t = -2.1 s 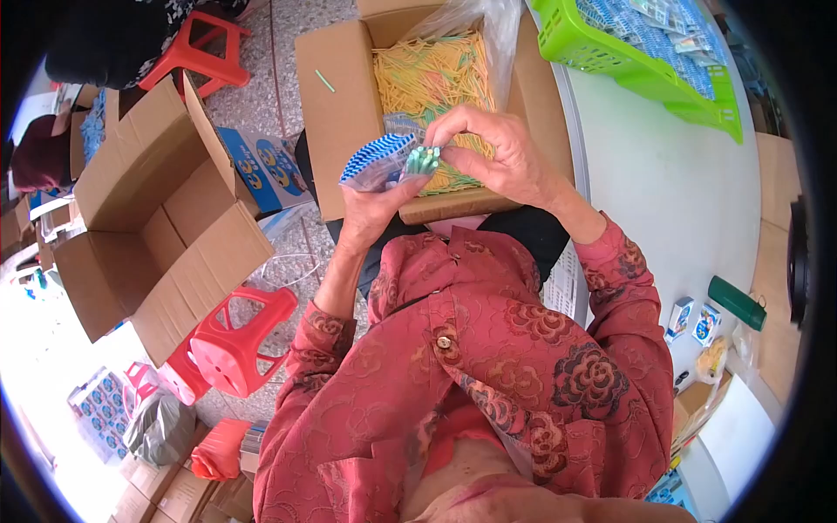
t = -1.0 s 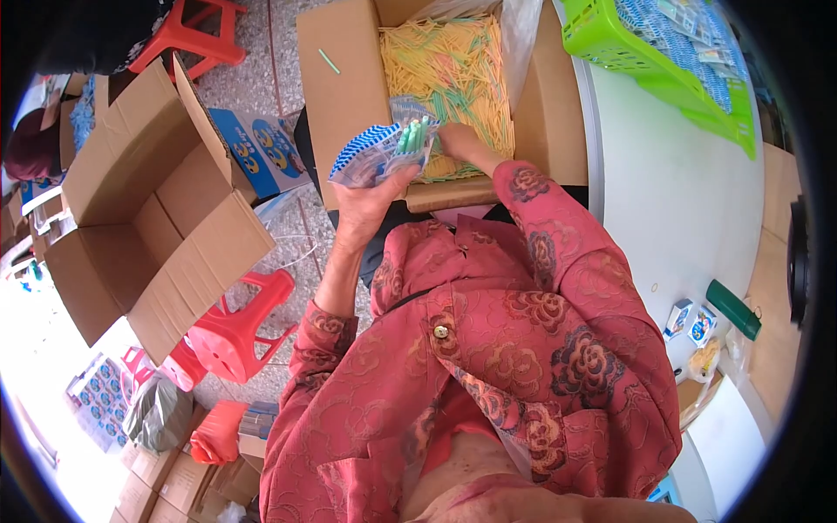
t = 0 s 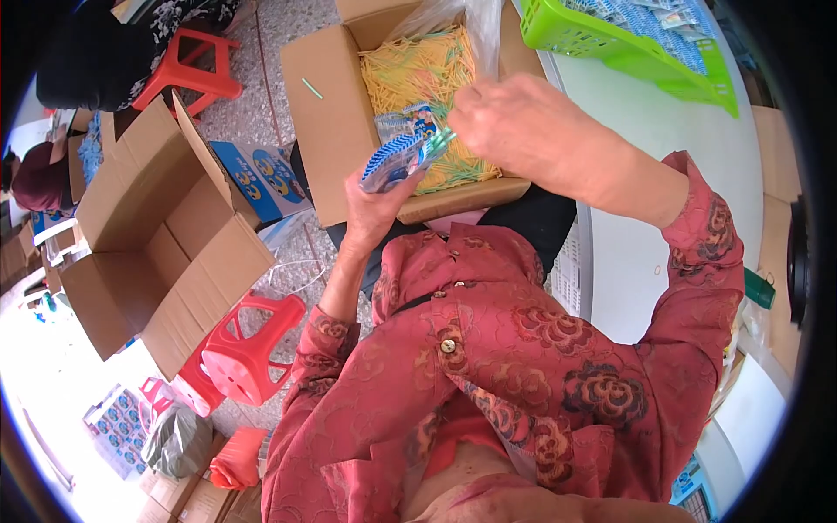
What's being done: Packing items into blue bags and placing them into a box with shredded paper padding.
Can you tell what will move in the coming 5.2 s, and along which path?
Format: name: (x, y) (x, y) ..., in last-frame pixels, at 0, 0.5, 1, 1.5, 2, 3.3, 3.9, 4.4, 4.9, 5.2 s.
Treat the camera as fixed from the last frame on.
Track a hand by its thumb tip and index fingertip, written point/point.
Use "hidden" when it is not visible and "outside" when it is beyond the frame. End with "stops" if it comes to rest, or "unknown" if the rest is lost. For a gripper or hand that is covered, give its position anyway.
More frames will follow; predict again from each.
stack of blue-striped plastic bags: (391, 162) (378, 159) (369, 151) (363, 153) (365, 151) (367, 159) (365, 160) (367, 158) (380, 135) (407, 137)
blue-striped bag with green sticks: (433, 149) (420, 148) (416, 142) (440, 107) outside outside stops
single green stick: (447, 132) (427, 128) hidden hidden hidden hidden hidden hidden hidden hidden
left hand: (418, 173)/(411, 155) (420, 174)/(408, 144) (419, 169)/(400, 135) (383, 165)/(381, 135) (388, 154)/(390, 141) (383, 157)/(384, 147) (381, 158)/(380, 147) (384, 157)/(385, 146) (404, 142)/(399, 128) (441, 151)/(436, 133)
right hand: (487, 130)/(479, 122) (441, 112)/(439, 106) (439, 111)/(421, 93) (472, 82)/(460, 80) outside outside/(629, 1) outside (657, 2)/(664, 11) outside (448, 136)/(452, 103)

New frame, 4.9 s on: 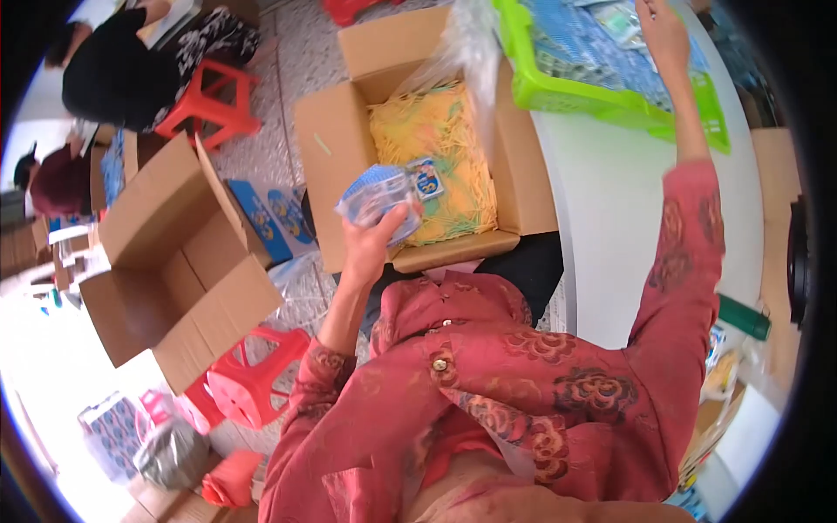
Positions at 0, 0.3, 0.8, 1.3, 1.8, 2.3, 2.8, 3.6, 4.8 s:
stack of blue-striped plastic bags: (379, 199) (403, 201) (397, 215) (401, 234) (396, 234) (403, 268) (396, 240) (387, 256) (355, 235)
small blue-striped plastic bag: hidden hidden (425, 218) (428, 236) (435, 235) (435, 272) (435, 238) (420, 264) (388, 235)
left hand: (401, 205)/(397, 192) (432, 215)/(429, 197) (424, 227)/(416, 199) (427, 251)/(419, 226) (425, 248)/(414, 225) (431, 279)/(424, 262) (430, 251)/(419, 234) (418, 263)/(407, 251) (390, 245)/(373, 220)
right hand: (639, 2)/(645, 9) (437, 203)/(441, 172) (429, 209)/(442, 195) (434, 236)/(438, 222) (449, 245)/(445, 217) (442, 277)/(449, 266) (442, 247)/(430, 228) (440, 273)/(436, 265) (407, 130)/(404, 125)

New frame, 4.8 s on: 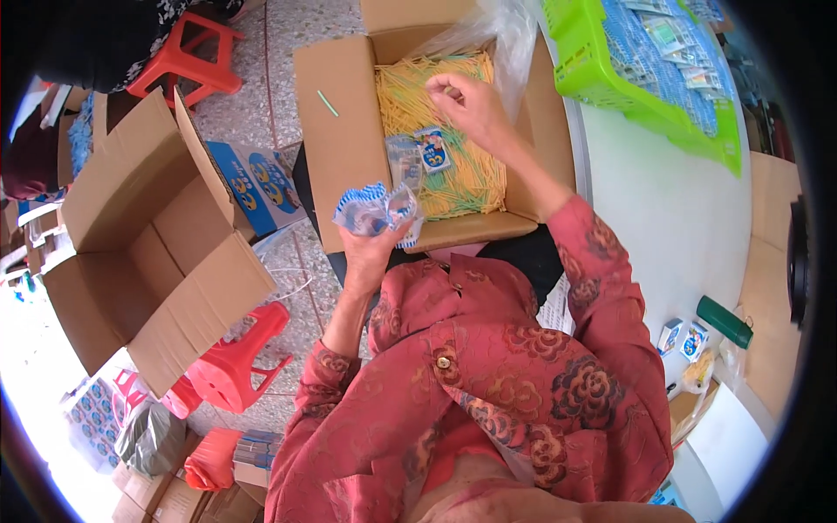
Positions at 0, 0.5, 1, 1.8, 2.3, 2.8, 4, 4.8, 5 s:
stack of blue-striped plastic bags: (365, 212) (362, 219) (357, 213) (365, 215) (375, 219) (411, 204) (427, 202) (430, 202) (433, 206)
small blue-striped plastic bag: (404, 213) (402, 218) (396, 214) (404, 216) (418, 222) (446, 212) (466, 211) (469, 221) (472, 224)
bunch of yellow sticks: hidden hidden hidden (407, 72) (447, 205) (519, 160) (516, 174) (513, 209) (507, 206)
left hand: (406, 225)/(387, 195) (400, 222)/(379, 209) (400, 222)/(378, 204) (403, 221)/(387, 203) (419, 232)/(398, 205) (444, 221)/(434, 195) (456, 219)/(451, 197) (472, 227)/(463, 200) (471, 230)/(462, 203)
right hand: (434, 96)/(430, 89) (392, 84)/(392, 84) (381, 82)/(388, 82) (417, 83)/(418, 84) (450, 219)/(456, 218) (496, 173)/(495, 163) (512, 190)/(494, 179) (493, 216)/(498, 203) (493, 221)/(494, 206)

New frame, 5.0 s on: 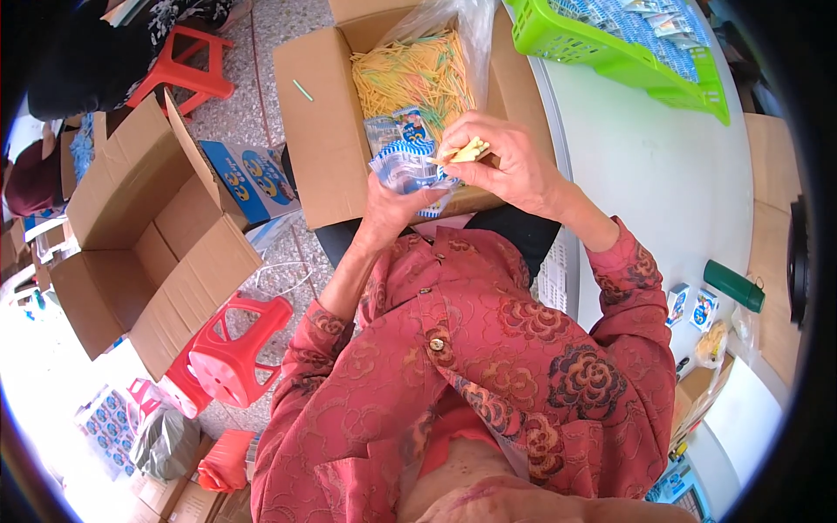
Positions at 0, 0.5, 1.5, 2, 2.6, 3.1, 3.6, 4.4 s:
stack of blue-striped plastic bags: (400, 169) (392, 162) (400, 174) (383, 170) (374, 165) (370, 162) (383, 162) (420, 152)
small blue-striped plastic bag: (441, 183) (432, 175) (444, 175) (434, 163) (439, 157) (432, 149) (508, 118) (615, 89)
bunch of yellow sticks: (464, 153) (436, 153) (456, 156) (439, 146) (435, 151) (433, 154) (504, 121) (616, 93)
left hand: (440, 188)/(430, 164) (437, 180)/(425, 151) (436, 189)/(424, 165) (430, 187)/(418, 158) (423, 182)/(408, 152) (422, 177)/(408, 147) (418, 175)/(413, 153) (445, 165)/(447, 149)
right hand: (452, 169)/(451, 154) (453, 151)/(431, 135) (471, 146)/(456, 123) (466, 147)/(452, 104) (467, 151)/(463, 140) (458, 157)/(446, 135) (513, 129)/(507, 112) (626, 96)/(636, 91)

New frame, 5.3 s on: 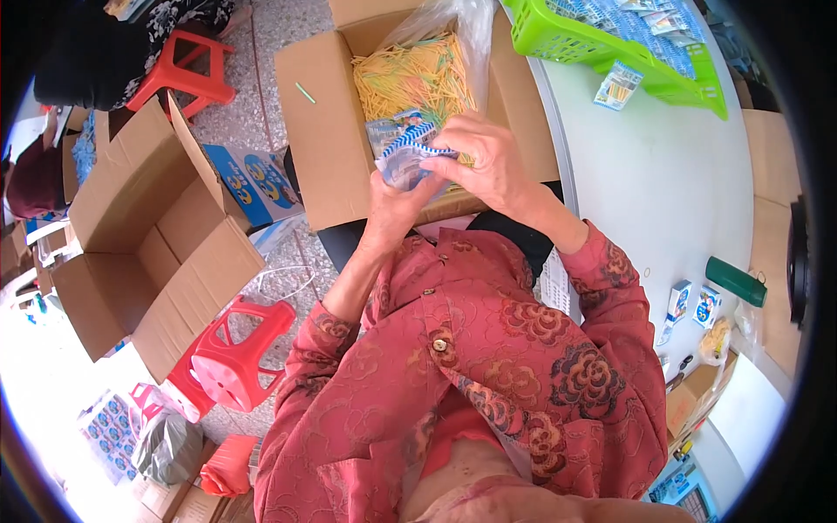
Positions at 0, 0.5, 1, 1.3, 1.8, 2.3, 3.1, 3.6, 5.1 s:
stack of blue-striped plastic bags: (404, 162) (384, 169) (374, 168) (362, 159) (345, 137) (322, 141) (330, 173) (339, 170) (348, 192)
small blue-striped plastic bag: (434, 153) (425, 165) (419, 160) (405, 149) (385, 143) (367, 131) (370, 166) (379, 164) (392, 184)
left hand: (437, 173)/(434, 156) (427, 184)/(415, 159) (423, 176)/(407, 155) (414, 168)/(398, 147) (395, 144)/(378, 127) (374, 141)/(355, 125) (374, 177)/(354, 164) (381, 171)/(359, 162) (395, 198)/(377, 181)
right hand: (431, 164)/(440, 146) (438, 163)/(438, 147) (442, 163)/(434, 139) (424, 158)/(422, 143) (388, 138)/(387, 126) (398, 74)/(389, 70) (414, 101)/(421, 95) (410, 101)/(413, 97) (432, 175)/(435, 172)

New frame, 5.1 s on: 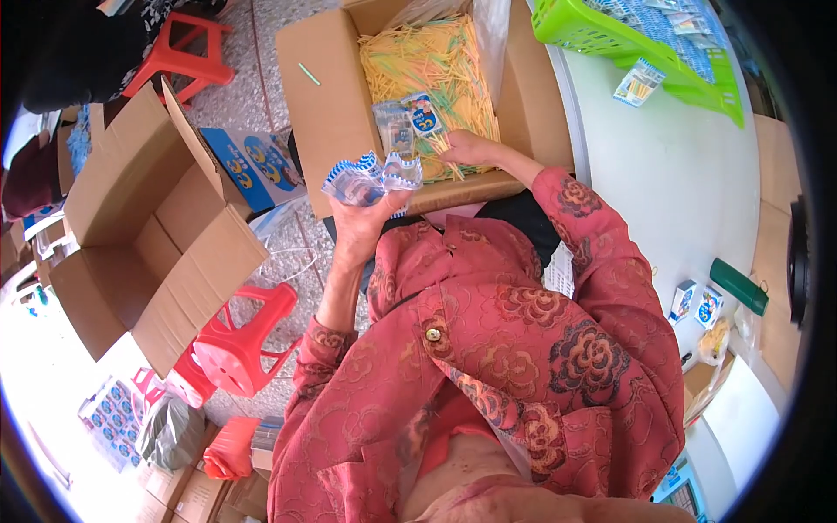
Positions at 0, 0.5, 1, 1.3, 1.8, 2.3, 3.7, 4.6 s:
stack of blue-striped plastic bags: (354, 182) (363, 183) (363, 186) (384, 173) (463, 168) (493, 160) (531, 161) (529, 166)
small blue-striped plastic bag: (402, 174) (410, 176) (408, 180) (426, 177) (501, 182) (528, 177) (569, 184) (568, 186)
bunch of yellow sticks: (443, 150) (454, 154) (441, 137) (569, 91) (619, 142) (651, 142) (666, 188) (629, 173)
left hand: (404, 189)/(386, 170) (415, 197)/(391, 167) (410, 194)/(394, 173) (431, 193)/(406, 154) (505, 197)/(489, 156) (526, 194)/(515, 152) (559, 189)/(551, 165) (562, 196)/(554, 167)
right hand: (439, 159)/(442, 156) (443, 155)/(448, 163) (432, 149)/(437, 151) (556, 102)/(553, 109) (612, 132)/(606, 130) (637, 125)/(634, 124) (678, 168)/(646, 183) (649, 153)/(604, 146)

